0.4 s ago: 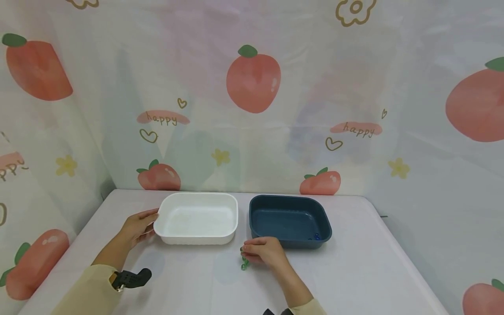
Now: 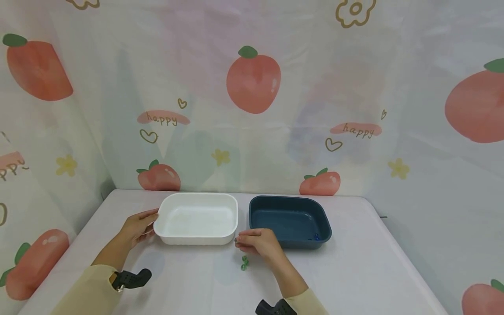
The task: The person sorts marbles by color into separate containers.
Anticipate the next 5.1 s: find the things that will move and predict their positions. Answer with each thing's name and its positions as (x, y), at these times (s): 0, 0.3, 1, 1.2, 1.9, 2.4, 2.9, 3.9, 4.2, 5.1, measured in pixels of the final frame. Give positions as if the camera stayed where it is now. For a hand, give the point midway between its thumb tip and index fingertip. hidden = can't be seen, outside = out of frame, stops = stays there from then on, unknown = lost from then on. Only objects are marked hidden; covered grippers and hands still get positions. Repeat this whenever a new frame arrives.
green glass marble: (236, 240) (232, 232) (230, 226) (167, 234) stops
right hand: (247, 235) (243, 228) (241, 223) (242, 223) (242, 226) (250, 235) (258, 249) (256, 258) stops

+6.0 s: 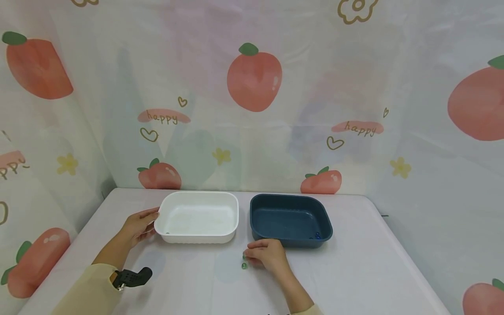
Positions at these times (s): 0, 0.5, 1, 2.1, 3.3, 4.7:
green glass marble: (245, 254) (240, 244) (237, 233) (228, 227) (167, 230) (167, 230)
right hand: (255, 249) (251, 239) (247, 227) (239, 223) (236, 222) (248, 233)

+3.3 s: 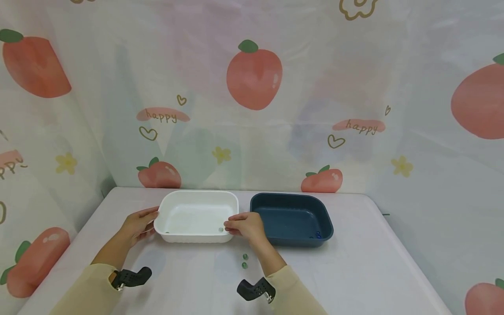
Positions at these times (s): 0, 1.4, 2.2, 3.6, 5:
right hand: (236, 221) (248, 232) (257, 249) (253, 253) (256, 250)

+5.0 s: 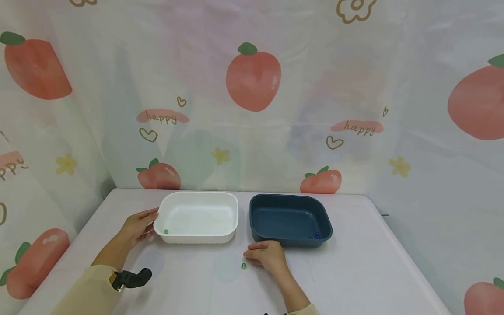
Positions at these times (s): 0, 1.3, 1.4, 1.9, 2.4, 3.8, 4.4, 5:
green glass marble: (245, 255) (234, 241) (232, 239) (230, 230) (229, 227) (170, 231) stops
right hand: (255, 250) (243, 236) (242, 234) (241, 226) (240, 223) (244, 235) (254, 247) (255, 254)

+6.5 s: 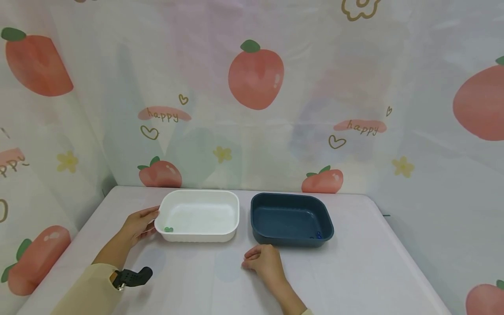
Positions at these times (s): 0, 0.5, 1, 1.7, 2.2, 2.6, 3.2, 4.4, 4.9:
green glass marble: (243, 265) (244, 263) (241, 257) (235, 250) (232, 242) (229, 232) (228, 222) hidden hidden
right hand: (253, 262) (253, 258) (251, 252) (246, 246) (242, 237) (240, 228) (239, 219) stops

